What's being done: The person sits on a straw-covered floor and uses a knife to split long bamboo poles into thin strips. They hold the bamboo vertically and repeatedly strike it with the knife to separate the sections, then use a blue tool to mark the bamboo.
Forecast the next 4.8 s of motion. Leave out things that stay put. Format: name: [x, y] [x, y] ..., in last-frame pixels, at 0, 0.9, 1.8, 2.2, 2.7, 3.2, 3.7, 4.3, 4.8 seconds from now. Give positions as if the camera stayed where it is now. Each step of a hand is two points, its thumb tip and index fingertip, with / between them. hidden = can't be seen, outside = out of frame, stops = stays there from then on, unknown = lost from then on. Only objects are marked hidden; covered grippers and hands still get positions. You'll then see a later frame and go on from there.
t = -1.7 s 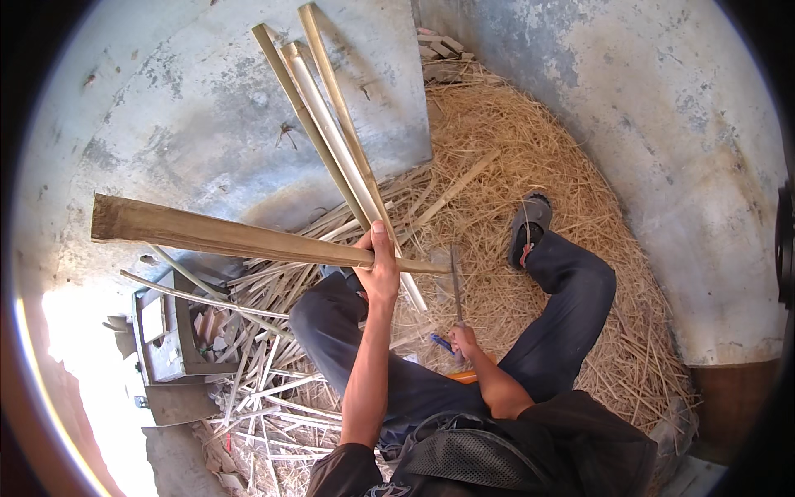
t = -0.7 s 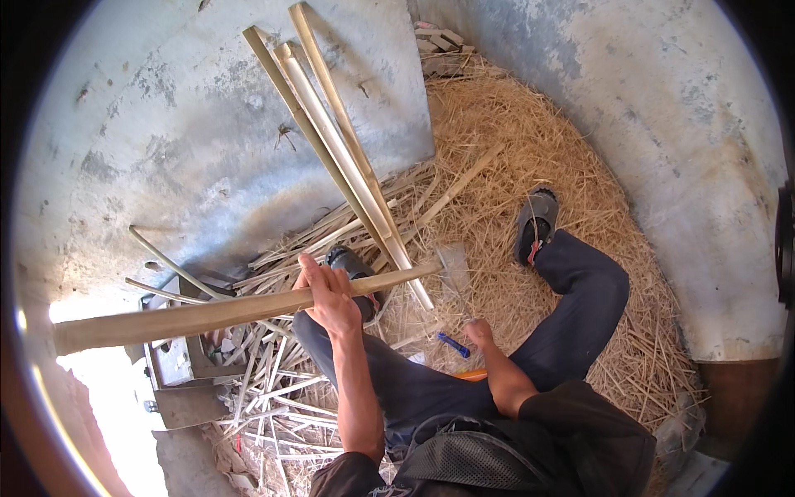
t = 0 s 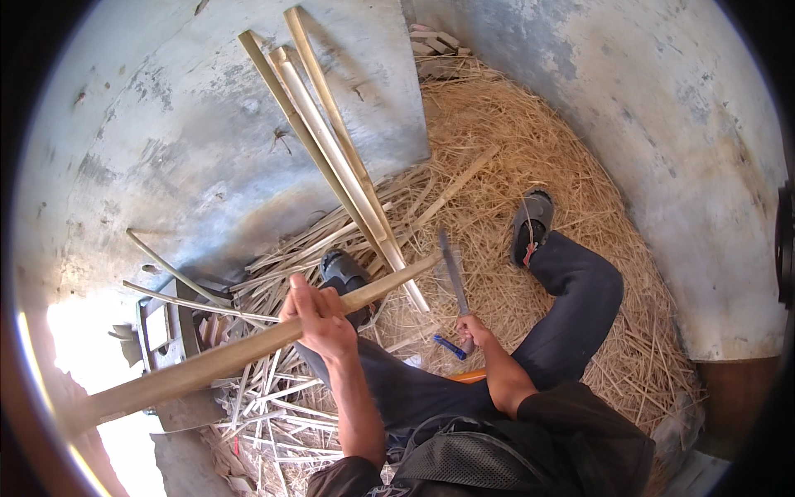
long split bamboo strip: [276, 337] [288, 285] [286, 284] [257, 314] [285, 317] [303, 317] [291, 293] [152, 414] [399, 300]
large machete knife: [456, 283] [460, 291] [459, 294] [456, 294] [472, 306] stops
blue utility knife: [448, 345] [448, 345] [448, 345] [448, 345] [448, 345] [443, 344] [455, 350] [561, 233] [584, 211]
left hand: [295, 277]/[311, 315] [331, 239]/[343, 269] [313, 244]/[330, 271] [252, 275]/[276, 300] [205, 325]/[234, 345] [211, 332]/[243, 350] [153, 405]/[186, 408] [110, 465]/[99, 451] [382, 306]/[410, 332]
right hand: [457, 321]/[460, 326] [460, 315]/[462, 317] [463, 320]/[462, 324] [459, 326]/[461, 326] [449, 348]/[452, 343] [454, 357]/[456, 352] [459, 344]/[459, 341] [540, 242]/[518, 232] [531, 226]/[529, 198]

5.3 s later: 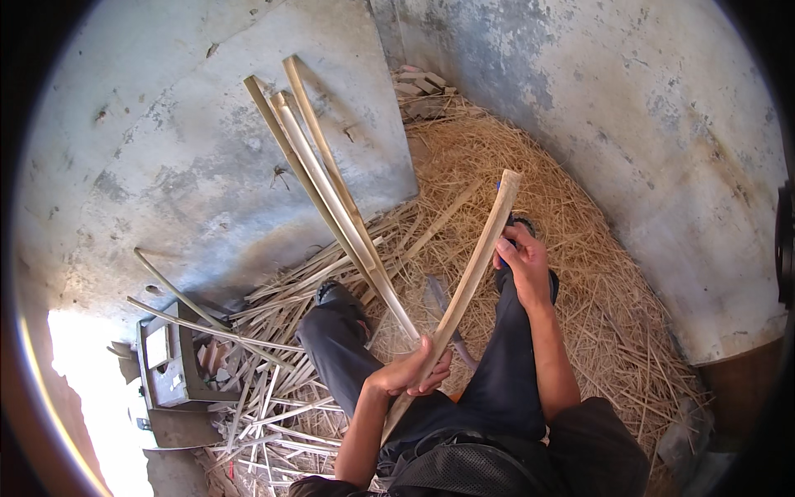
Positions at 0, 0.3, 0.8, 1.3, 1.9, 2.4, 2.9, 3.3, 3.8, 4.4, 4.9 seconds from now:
long split bamboo strip: [452, 317] [454, 318] [458, 318] [459, 321] [457, 323] [445, 281] [426, 268] [416, 270] [410, 273] [414, 273] [417, 275]
blue utility knife: [507, 219] [506, 225] [500, 207] [500, 212] [503, 217] [514, 232] [477, 251] [468, 247] [473, 249] [486, 243] [481, 244]
left hand: [423, 332]/[432, 371] [424, 333]/[437, 375] [424, 335]/[437, 380] [400, 344]/[439, 357] [407, 411]/[410, 420] [397, 362]/[400, 388] [399, 334]/[408, 360] [392, 333]/[401, 363] stops
right hand: [498, 241]/[492, 233] [496, 245]/[492, 239] [501, 248]/[493, 232] [509, 239]/[495, 231] [513, 230]/[500, 224] [519, 255]/[536, 214] [496, 281]/[482, 237] [488, 278]/[477, 234] [493, 266]/[480, 242] [498, 253]/[483, 249] [496, 257]/[482, 247]

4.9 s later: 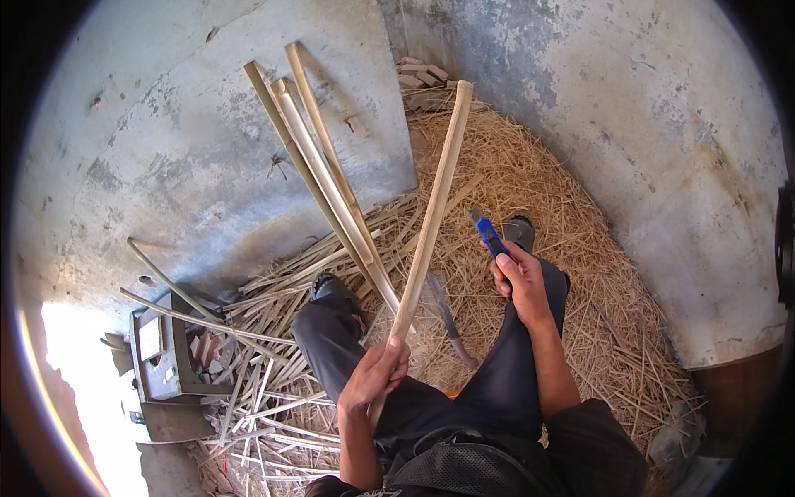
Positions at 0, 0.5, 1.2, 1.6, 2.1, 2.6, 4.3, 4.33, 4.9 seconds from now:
long split bamboo strip: [419, 271] [434, 266] [440, 249] [446, 256] [443, 266] [447, 274] [451, 269] [452, 270] [452, 286]
blue utility knife: [493, 244] [473, 294] [461, 319] [448, 317] [448, 317] [450, 321] [464, 309] [465, 307] [498, 250]
left hand: [392, 336]/[398, 367] [400, 334]/[407, 358] [423, 340]/[407, 343] [423, 340]/[411, 337] [420, 343]/[411, 345] [422, 347]/[416, 354] [425, 354]/[412, 356] [425, 355]/[412, 357] [416, 374]/[406, 379]
right hand: [500, 256]/[486, 245] [474, 305]/[469, 285] [453, 330]/[454, 306] [440, 331]/[448, 308] [444, 329]/[451, 305] [446, 332]/[455, 307] [452, 322]/[463, 304] [453, 320]/[465, 302] [483, 256]/[495, 243]

